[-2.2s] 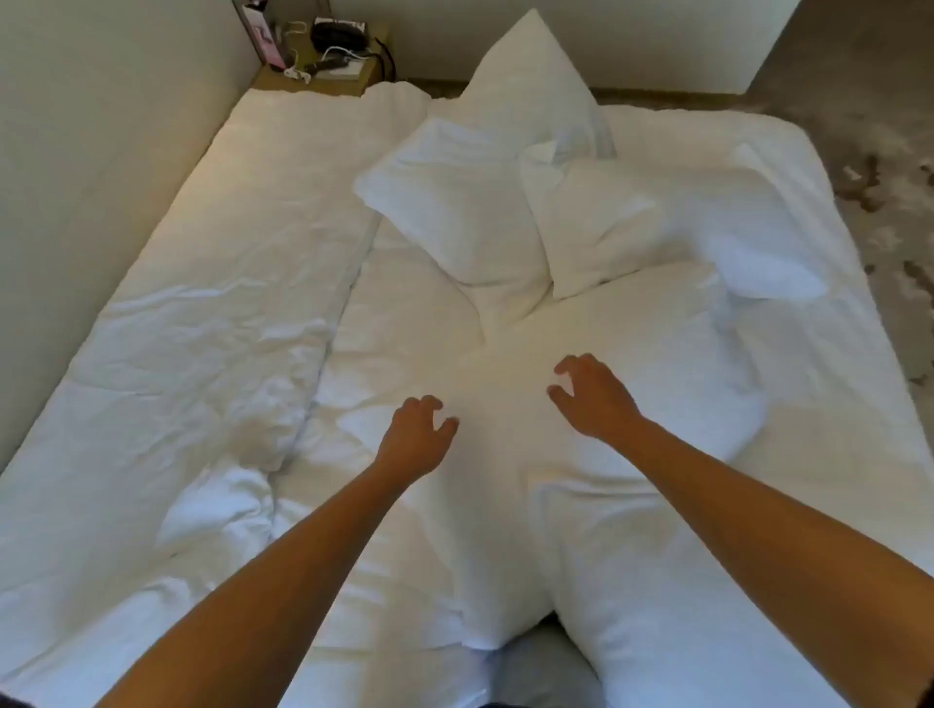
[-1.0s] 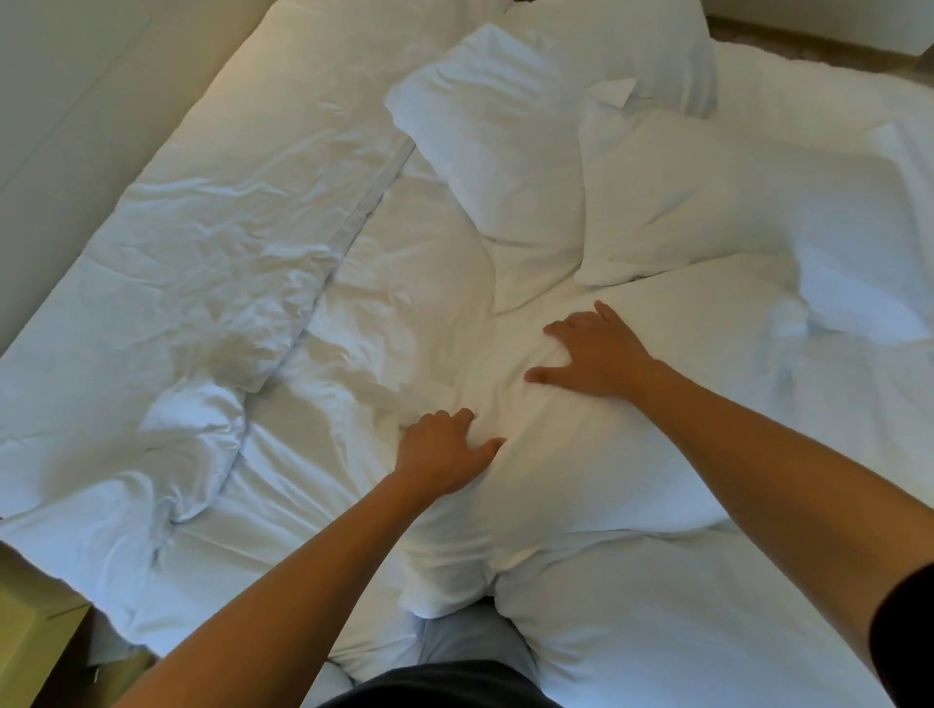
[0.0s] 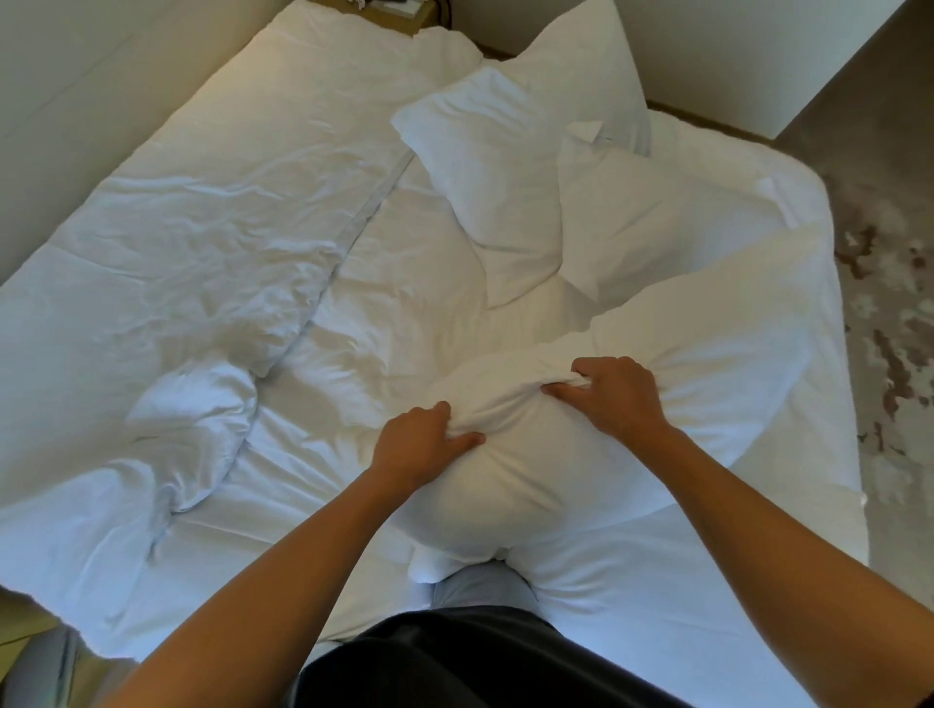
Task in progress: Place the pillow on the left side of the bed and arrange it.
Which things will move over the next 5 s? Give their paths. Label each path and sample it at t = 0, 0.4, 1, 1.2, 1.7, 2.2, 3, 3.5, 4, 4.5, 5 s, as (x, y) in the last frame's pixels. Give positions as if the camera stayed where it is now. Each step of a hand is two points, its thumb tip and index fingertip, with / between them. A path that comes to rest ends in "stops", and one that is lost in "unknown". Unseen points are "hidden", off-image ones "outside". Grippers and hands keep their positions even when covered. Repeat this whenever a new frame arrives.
large white pillow: (598, 416) (415, 513) (89, 633) (73, 676) outside outside outside outside outside outside outside
left hand: (482, 434)/(438, 434) (272, 466)/(223, 457) outside outside outside outside outside outside outside outside outside
right hand: (544, 385)/(590, 397) (402, 408)/(475, 437) (233, 548)/(259, 547) (299, 547)/(314, 534) (273, 541)/(305, 570) (266, 499)/(287, 503) outside outside/(8, 352) outside (60, 298)/(62, 307) (64, 254)/(73, 263)

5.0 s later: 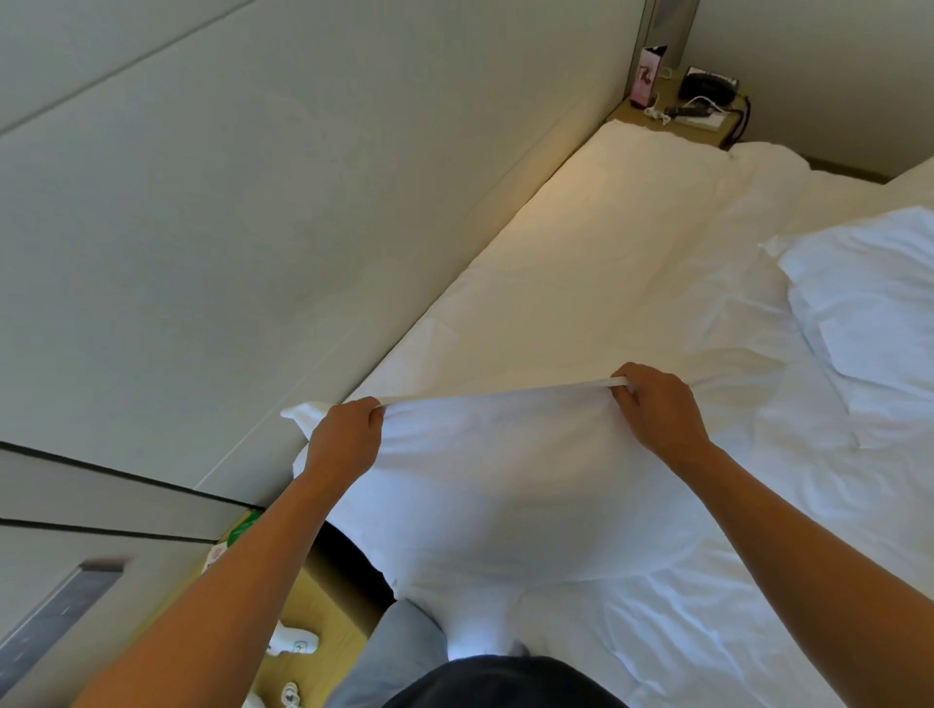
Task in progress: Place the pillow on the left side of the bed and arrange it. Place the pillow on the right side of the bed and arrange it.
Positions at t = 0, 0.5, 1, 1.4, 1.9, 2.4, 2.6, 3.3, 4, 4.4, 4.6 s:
large white pillow: (518, 482) (472, 431) (385, 336) (429, 349) (423, 358) (390, 332) (374, 318) (367, 306) (358, 304) (403, 325) (403, 325)
left hand: (373, 404)/(372, 427) (307, 347)/(317, 370) (240, 339)/(258, 352) (307, 321)/(312, 344) (314, 329)/(319, 345) (290, 314)/(295, 331) (272, 296)/(272, 313) (291, 311)/(268, 295) (319, 369)/(301, 343) (460, 430)/(462, 419) (578, 591)/(578, 589)
right hand: (624, 384)/(620, 389) (573, 289)/(567, 282) (480, 229)/(483, 224) (522, 227)/(521, 235) (498, 228)/(495, 236) (453, 207)/(456, 212) (434, 188)/(439, 195) (394, 310)/(391, 282) (381, 348)/(391, 322) (527, 470)/(549, 457) (661, 681)/(678, 671)

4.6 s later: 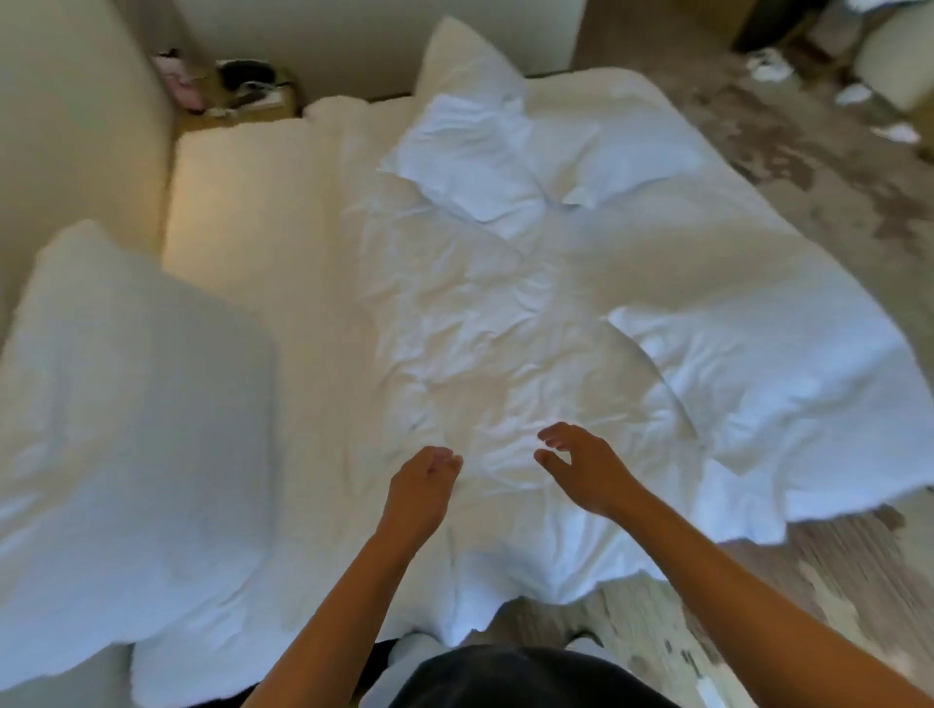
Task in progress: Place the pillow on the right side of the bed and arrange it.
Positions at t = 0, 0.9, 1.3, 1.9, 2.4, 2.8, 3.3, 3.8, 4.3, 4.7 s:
white pillow: (759, 350) (759, 350) (759, 350) (759, 350) (759, 338) (774, 339) (804, 347) (868, 373) (914, 395) (931, 380)
left hand: (456, 460)/(457, 461) (807, 439)/(805, 445) (822, 352)/(823, 364) (775, 266)/(761, 277) (754, 304)/(725, 313) (747, 289)/(711, 284) (776, 310)/(739, 311) (840, 353)/(822, 352) (889, 365)/(879, 368) (918, 361)/(915, 373)
right hand: (536, 454)/(540, 442) (878, 436)/(865, 433) (906, 366)/(895, 367) (816, 271)/(808, 274) (745, 273)/(728, 261) (775, 279)/(773, 284) (833, 292)/(826, 288) (902, 338)/(905, 327) outside outside

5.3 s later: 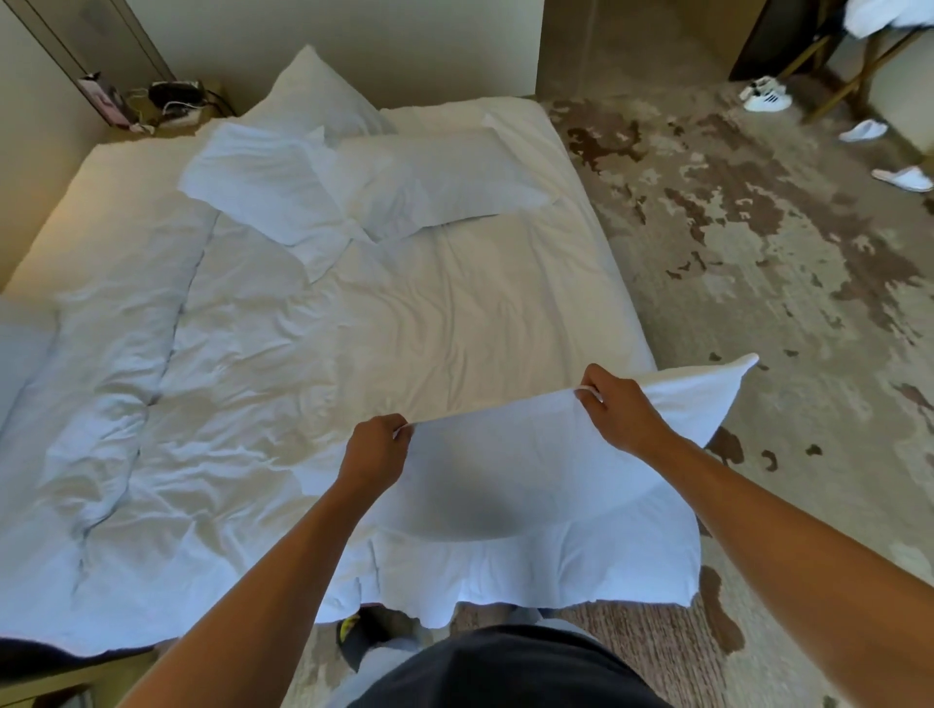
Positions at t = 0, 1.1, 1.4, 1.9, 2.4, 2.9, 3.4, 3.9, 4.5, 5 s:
white pillow: (518, 460) (133, 480) (116, 517) (144, 493) (124, 465) outside outside outside outside outside
left hand: (403, 428)/(401, 450) outside outside (24, 524)/(41, 515) outside outside outside outside outside outside
right hand: (581, 391)/(595, 402) (216, 383)/(222, 395) (182, 422)/(195, 426) (193, 420)/(205, 406) (178, 374)/(186, 380) outside outside outside outside outside

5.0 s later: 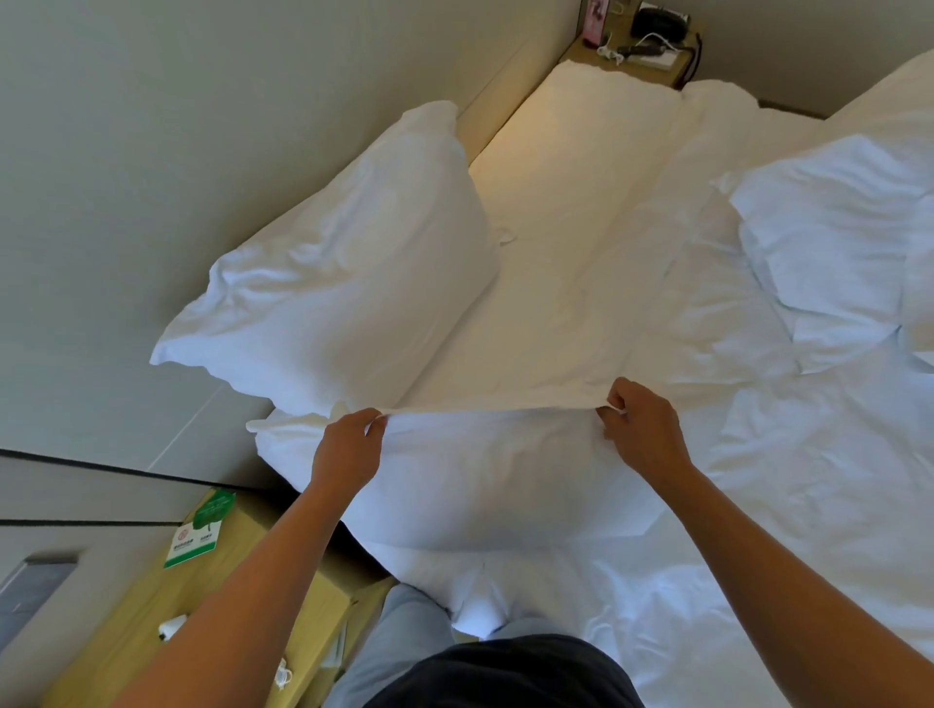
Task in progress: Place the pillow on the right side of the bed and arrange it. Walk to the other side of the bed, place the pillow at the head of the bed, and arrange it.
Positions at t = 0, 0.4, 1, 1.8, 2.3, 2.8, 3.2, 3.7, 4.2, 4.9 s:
white pillow: (504, 467) (500, 470) (456, 410) (465, 336) (435, 312) (435, 315) (407, 308) (401, 306) (398, 363) hidden
left hand: (378, 413)/(386, 424) (372, 416)/(376, 432) (304, 378)/(323, 398) (374, 358)/(385, 375) (348, 331)/(345, 327) (419, 428)/(415, 389) (391, 422)/(392, 387) (390, 408)/(394, 387) (504, 469)/(502, 478) outside
right hand: (610, 410)/(624, 417) (597, 406)/(599, 400) (553, 291)/(551, 293) (541, 233)/(541, 237) (477, 232)/(476, 212) (465, 368)/(493, 331) (424, 332)/(471, 304) (442, 346)/(475, 329) (600, 564)/(614, 560) outside

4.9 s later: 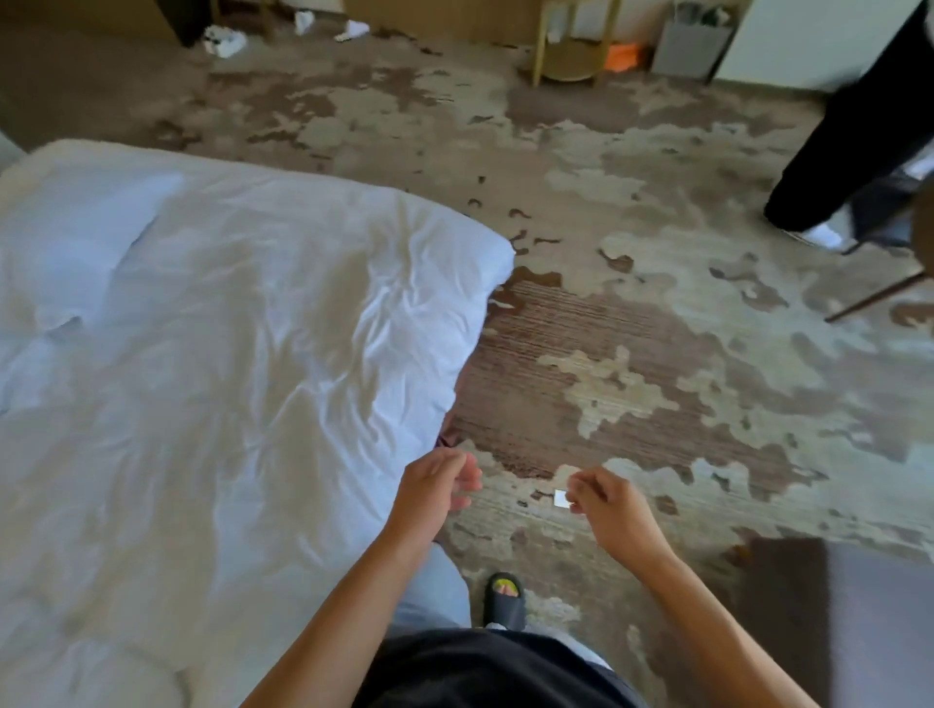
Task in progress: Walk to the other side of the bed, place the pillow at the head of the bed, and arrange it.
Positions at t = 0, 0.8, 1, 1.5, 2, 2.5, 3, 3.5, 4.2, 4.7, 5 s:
left hand: (459, 462)/(477, 473) (554, 162)/(563, 172) (583, 93)/(592, 99) (510, 49)/(520, 53) outside outside outside outside outside outside outside
right hand: (574, 485)/(566, 496) (633, 184)/(627, 187) (652, 150)/(648, 153) (563, 37)/(558, 44) outside outside outside outside outside outside outside

